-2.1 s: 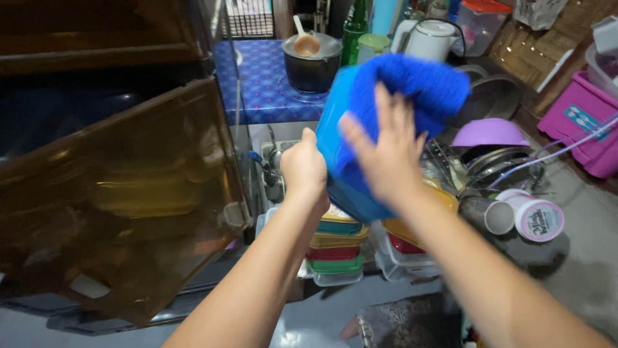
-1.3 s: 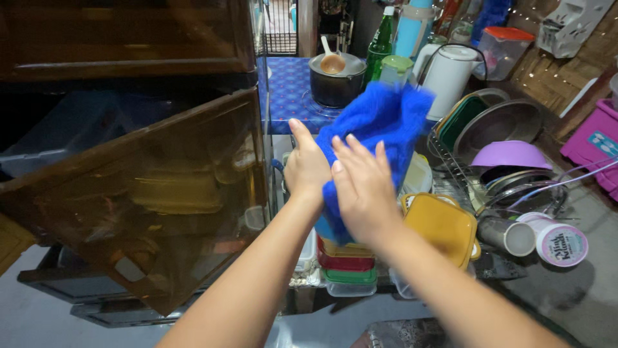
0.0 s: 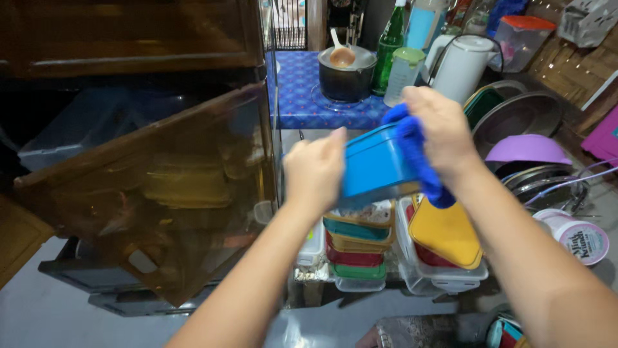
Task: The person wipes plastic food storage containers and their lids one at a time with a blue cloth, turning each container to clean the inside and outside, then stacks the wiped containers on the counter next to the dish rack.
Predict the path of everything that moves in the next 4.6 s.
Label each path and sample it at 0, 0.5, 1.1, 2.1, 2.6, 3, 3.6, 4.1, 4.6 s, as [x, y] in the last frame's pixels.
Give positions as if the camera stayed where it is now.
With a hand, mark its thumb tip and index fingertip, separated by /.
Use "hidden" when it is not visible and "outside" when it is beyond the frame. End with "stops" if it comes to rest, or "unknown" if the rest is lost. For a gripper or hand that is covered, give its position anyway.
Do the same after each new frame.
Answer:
blue plastic container: [379, 166] [357, 183] [364, 166] [370, 173] [364, 174] [330, 183] [391, 168] [351, 182] [351, 182]
blue cloth: [415, 150] [391, 181] [382, 145] [433, 150] [396, 154] [361, 162] [396, 129] [377, 149] [364, 149]
left hand: [348, 126]/[342, 145] [342, 118]/[345, 163] [343, 114]/[338, 150] [294, 123]/[302, 151] [342, 110]/[345, 151] [336, 113]/[339, 145] [388, 116]/[367, 147] [288, 151]/[313, 177] [286, 163]/[315, 184]
right hand: [410, 93]/[397, 110] [384, 125]/[378, 146] [384, 96]/[379, 126] [439, 107]/[423, 124] [395, 123]/[390, 124] [347, 144]/[350, 104] [410, 78]/[397, 117] [353, 172]/[369, 136] [342, 178]/[359, 145]

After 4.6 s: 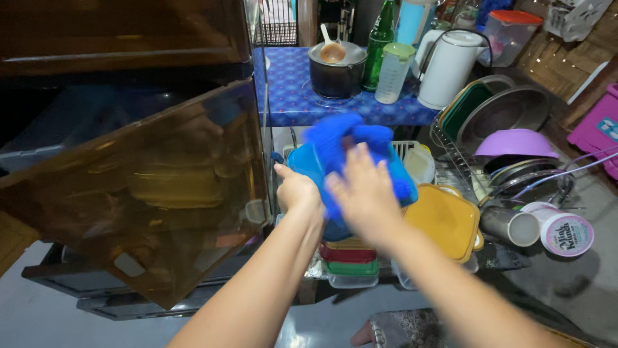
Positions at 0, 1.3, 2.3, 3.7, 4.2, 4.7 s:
blue plastic container: [343, 184] [354, 190] [337, 187] [372, 170] [394, 188] [382, 171]
blue cloth: [355, 150] [389, 146] [399, 196] [360, 229] [372, 188] [371, 171]
left hand: [277, 165]/[306, 186] [321, 115]/[332, 155] [348, 123]/[346, 144] [341, 169]/[324, 152] [330, 178]/[337, 178] [329, 165]/[333, 164]
right hand: [334, 180]/[350, 146] [352, 148]/[346, 117] [353, 136]/[352, 131] [338, 211]/[330, 193] [339, 215]/[334, 208] [342, 175]/[343, 158]

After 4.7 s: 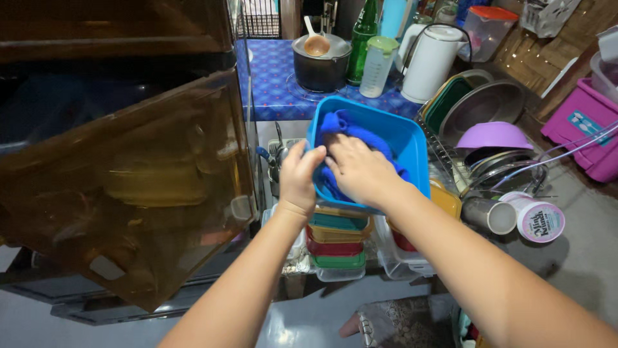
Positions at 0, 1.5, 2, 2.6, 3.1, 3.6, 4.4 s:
blue plastic container: [371, 155] [346, 133] [328, 169] [300, 192] [332, 200] [299, 186] [382, 114]
blue cloth: [359, 155] [345, 122] [322, 151] [188, 183] [274, 226] [220, 185] [393, 84]
left hand: [317, 150]/[322, 148] [301, 118]/[286, 122] [313, 116]/[320, 137] [289, 120]/[296, 163] [268, 141]/[281, 167] [287, 121]/[289, 167] [334, 66]/[339, 96]
right hand: [330, 160]/[331, 143] [339, 169]/[327, 139] [331, 102]/[339, 141] [337, 143]/[349, 169] [422, 137]/[397, 178] [353, 122]/[349, 168] [446, 46]/[417, 84]

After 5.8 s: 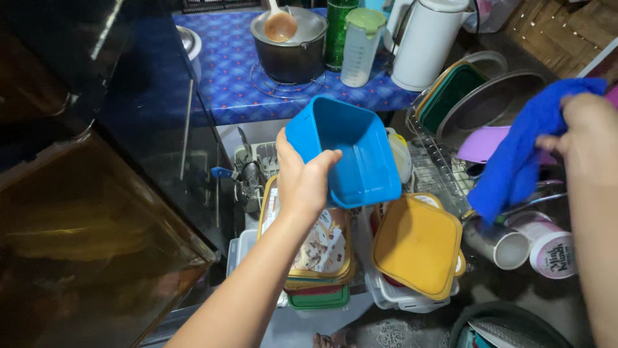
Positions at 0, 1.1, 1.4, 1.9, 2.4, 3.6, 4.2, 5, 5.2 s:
blue plastic container: [346, 153] [325, 152] [293, 152] [303, 183] [311, 208] [320, 187] hidden hidden hidden
blue cloth: [526, 145] [470, 206] stops
yellow cheese ice cream lid: [418, 245] [429, 244] [428, 215] [437, 148] [351, 193] [328, 208] [302, 134] [302, 156] [314, 174]
left hand: [333, 154]/[291, 128] [306, 139]/[251, 142] [264, 151]/[229, 143] [249, 169]/[257, 155] [262, 172]/[266, 149] [262, 151]/[268, 155] [247, 146]/[285, 160] [206, 129]/[245, 147] [229, 130]/[255, 150]
right hand: [556, 96]/[552, 98] [383, 264]/[393, 243] [427, 223]/[430, 229] [488, 144]/[480, 140] [396, 170]/[391, 173] [411, 160]/[389, 142] [359, 157]/[357, 154] [337, 188]/[341, 181] [384, 149]/[368, 145]

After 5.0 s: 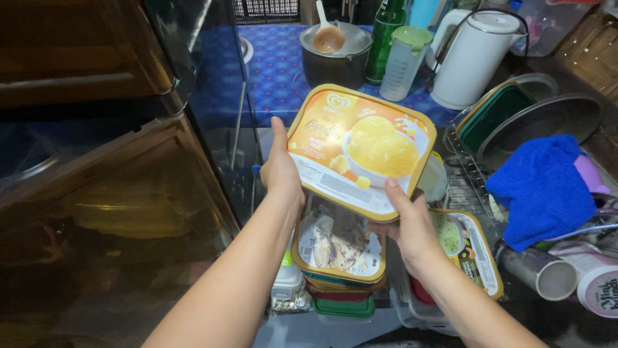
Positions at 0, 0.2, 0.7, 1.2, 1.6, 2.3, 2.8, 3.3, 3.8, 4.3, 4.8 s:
blue plastic container: hidden hidden [401, 171] [399, 170] [385, 186] [398, 189] [398, 189] [398, 189] hidden hidden hidden
blue cloth: [543, 190] [543, 190] [543, 190] [543, 190] [543, 190] [543, 190] [557, 174] [572, 167] [508, 177] [477, 163] [535, 191]
yellow cheese ice cream lid: [359, 152] [368, 169] [414, 154] [399, 152] [383, 174] [385, 180] stops
yellow pistachio ice cream lid: [464, 251] [464, 251] [464, 251] [464, 251] [464, 251] [464, 251] [462, 248] [492, 222] [503, 206] [418, 182] [408, 228]
brown and white ice cream lid: [339, 237] [339, 237] [339, 237] [350, 211] [343, 206] [347, 215] [347, 237] stops
left hand: [276, 119]/[301, 141] [294, 122]/[308, 145] [390, 137]/[365, 142] [382, 176]/[379, 183] [379, 181]/[376, 187] [418, 251]/[420, 226] [441, 280]/[429, 282] [469, 228]/[454, 234] [462, 192]/[461, 189] [380, 165]/[390, 156] [335, 189]/[353, 196]
right hand: [393, 182]/[391, 179] [441, 149]/[421, 147] [476, 165]/[441, 169] [417, 156]/[414, 163] [406, 185]/[402, 185] [449, 216]/[443, 216] [509, 210]/[531, 177] [592, 171]/[601, 168] [500, 159]/[509, 138] [485, 151]/[506, 126] [503, 165]/[482, 153]

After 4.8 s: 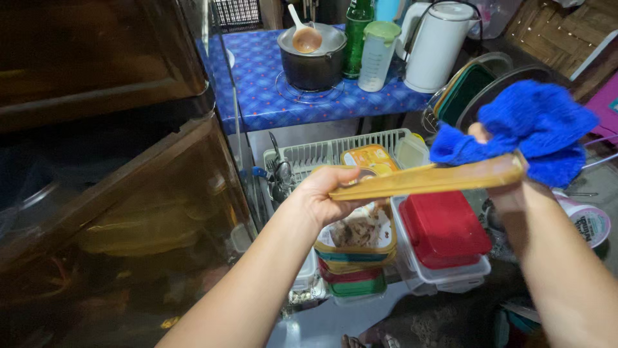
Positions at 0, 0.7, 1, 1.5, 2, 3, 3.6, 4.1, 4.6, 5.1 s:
blue cloth: [526, 130] [402, 168] [408, 157] [418, 181] [426, 140] [492, 198] [479, 259] [493, 252] [521, 237] [596, 214]
yellow pistachio ice cream lid: [430, 180] [393, 195] [389, 181] [371, 143] [398, 168] [351, 192] [370, 196] stops
red plastic container: [443, 228] [443, 228] [443, 228] [443, 228] [443, 228] [443, 228] [443, 228] [447, 212] [456, 200] [483, 172]
left hand: [355, 163]/[371, 168] [358, 166]/[375, 157] [351, 157]/[371, 158] [331, 134]/[350, 133] [341, 156]/[359, 146] [328, 185]/[306, 183] [354, 205]/[313, 190] [474, 246]/[463, 226] [461, 220]/[436, 211] [455, 125]/[460, 151]
right hand: [494, 120]/[476, 114] [386, 148]/[389, 130] [389, 144]/[401, 131] [388, 180]/[381, 154] [374, 174]/[364, 145] [510, 165]/[501, 173] [463, 235]/[464, 243] [478, 235]/[476, 239] [498, 221]/[491, 227] [533, 216]/[538, 180]

